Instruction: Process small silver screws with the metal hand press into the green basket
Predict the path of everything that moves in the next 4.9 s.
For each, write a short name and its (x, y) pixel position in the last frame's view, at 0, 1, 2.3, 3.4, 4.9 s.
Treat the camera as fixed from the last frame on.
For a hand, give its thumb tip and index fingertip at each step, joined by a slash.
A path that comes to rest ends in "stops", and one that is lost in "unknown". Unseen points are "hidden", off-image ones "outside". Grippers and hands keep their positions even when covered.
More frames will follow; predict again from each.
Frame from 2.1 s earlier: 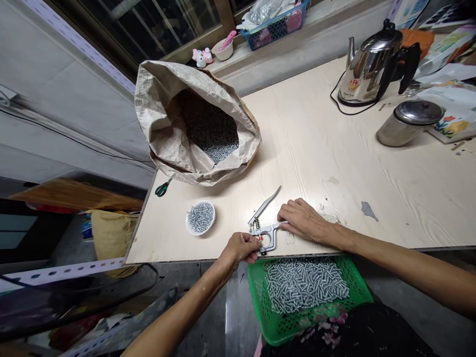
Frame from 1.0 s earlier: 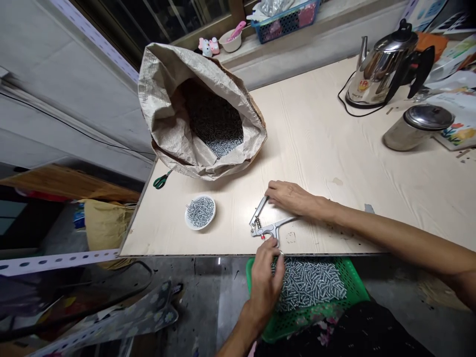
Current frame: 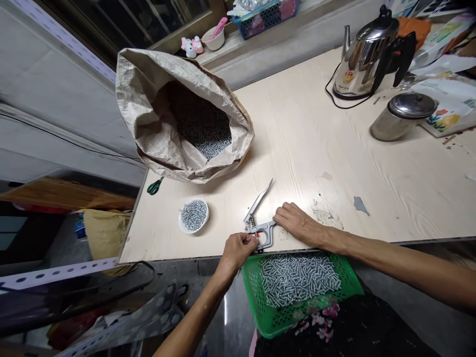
metal hand press: (264, 225) (264, 226) (264, 224) (267, 211) (257, 220)
left hand: (259, 240)/(255, 250) (263, 239)/(253, 249) (264, 239)/(256, 250) (267, 215)/(264, 204) (190, 223)/(195, 225)
right hand: (279, 220)/(279, 227) (278, 222)/(279, 227) (281, 224)/(271, 201) (281, 220)/(272, 203) (273, 217)/(273, 220)

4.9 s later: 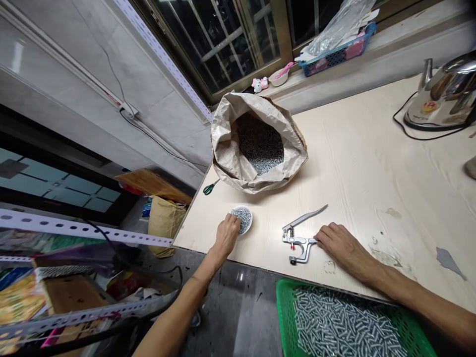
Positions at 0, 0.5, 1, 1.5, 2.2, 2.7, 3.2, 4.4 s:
metal hand press: (301, 239) (304, 241) (302, 241) (303, 244) (303, 244) (304, 247) (307, 249) (322, 244)
small silver screw: hidden (291, 251) (295, 254) (295, 256) (294, 258) (295, 261) (296, 261) hidden
left hand: (237, 224)/(240, 227) (291, 248)/(288, 251) (300, 253)/(293, 259) (302, 257)/(289, 258) (298, 258)/(291, 261) (300, 261)/(292, 265) (299, 262)/(292, 266) (325, 255)/(323, 230)
right hand: (320, 240)/(319, 244) (323, 242)/(319, 245) (320, 241)/(319, 244) (318, 242)/(319, 248) (319, 245)/(320, 250) (316, 246)/(317, 244) (314, 216)/(313, 218) (327, 254)/(322, 230)

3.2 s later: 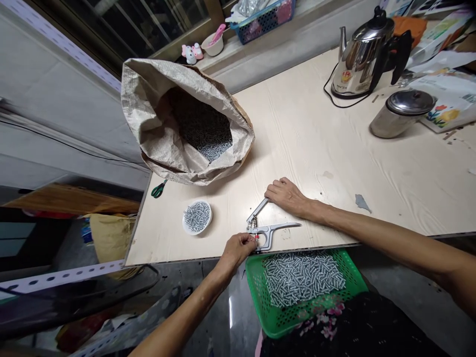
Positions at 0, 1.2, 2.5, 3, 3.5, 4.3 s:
metal hand press: (266, 228) (277, 220) (260, 218) (260, 214) (258, 204) (264, 192)
small silver screw: (257, 242) hidden (252, 232) (250, 222) (248, 211) hidden
left hand: (260, 243)/(255, 248) (279, 229)/(275, 208) (248, 231)/(246, 236) (253, 227)/(258, 224) (246, 216)/(250, 212) (265, 258)/(270, 250)
right hand: (268, 196)/(268, 198) (282, 227)/(275, 208) (269, 216)/(273, 217) (269, 212)/(272, 214) (270, 204)/(272, 205) (275, 195)/(275, 196)

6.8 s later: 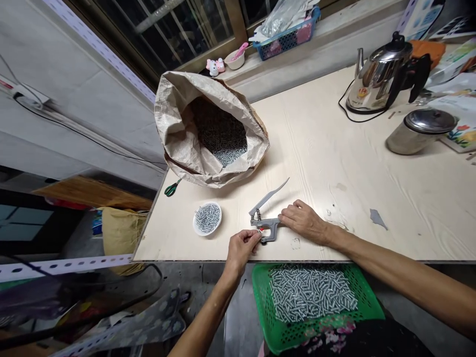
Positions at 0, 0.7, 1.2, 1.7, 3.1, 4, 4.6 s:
metal hand press: (269, 221) (269, 225) (272, 230) (274, 233) (284, 221) (271, 228) (271, 228)
small silver screw: (261, 233) (263, 240) (266, 246) (268, 249) hidden (264, 240) hidden
left hand: (263, 232)/(260, 236) (269, 240)/(261, 245) (274, 248)/(265, 252) (275, 250)/(266, 254) (287, 226)/(285, 225) (260, 238)/(258, 243) (209, 224)/(212, 227)
right hand: (283, 219)/(282, 221) (280, 219)/(284, 223) (274, 220)/(272, 218) (273, 215)/(271, 205) (290, 225)/(294, 224) (285, 227)/(286, 227) (286, 227)/(287, 229)

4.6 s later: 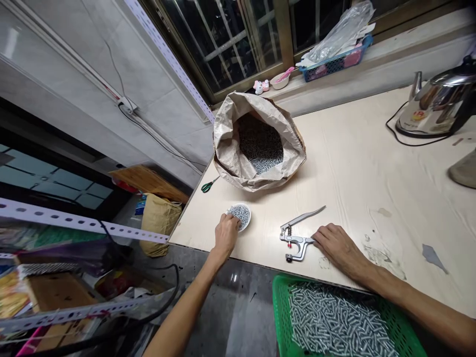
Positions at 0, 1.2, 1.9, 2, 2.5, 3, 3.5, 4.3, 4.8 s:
metal hand press: (298, 238) (299, 235) (299, 238) (299, 238) (300, 243) (305, 245) (306, 246) (312, 234) (300, 240)
small silver screw: hidden (289, 246) (290, 250) (290, 251) (292, 257) (295, 257) (294, 256) (292, 251) (290, 247)
left hand: (239, 221)/(240, 224) (289, 245)/(288, 250) (293, 251)/(286, 255) (293, 252)/(286, 257) (295, 258)/(288, 262) (297, 259)/(292, 263) (297, 253)/(292, 255) (316, 238)/(314, 228) (291, 245)/(284, 251)
right hand: (315, 240)/(315, 242) (314, 237)/(316, 240) (315, 237)/(315, 242) (315, 238)/(316, 242) (307, 212)/(305, 217) (325, 255)/(313, 214) (330, 253)/(324, 233) (319, 240)/(320, 229) (320, 246)/(312, 234)

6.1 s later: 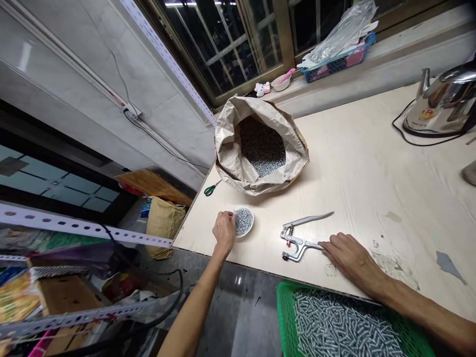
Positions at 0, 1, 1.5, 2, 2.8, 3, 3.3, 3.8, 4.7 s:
metal hand press: (299, 240) (300, 238) (299, 238) (300, 238) (303, 249) (302, 248) (306, 249) (306, 250) (312, 243)
small silver screw: hidden hidden (286, 245) (290, 250) (295, 262) (294, 263) (295, 262) (294, 263) hidden
left hand: (234, 214)/(233, 215) (276, 244)/(280, 248) (288, 243)/(285, 245) (293, 247)/(289, 252) (302, 264)/(289, 268) (303, 264)/(288, 267) (303, 265)/(293, 269) (299, 259)/(291, 263) (312, 248)/(311, 232)
right hand: (328, 249)/(321, 247) (318, 247)/(318, 243) (317, 240)/(315, 243) (317, 239)/(315, 243) (310, 218)/(310, 222) (307, 220)/(309, 222) (322, 264)/(307, 219) (323, 256)/(315, 237) (325, 253)/(318, 235)

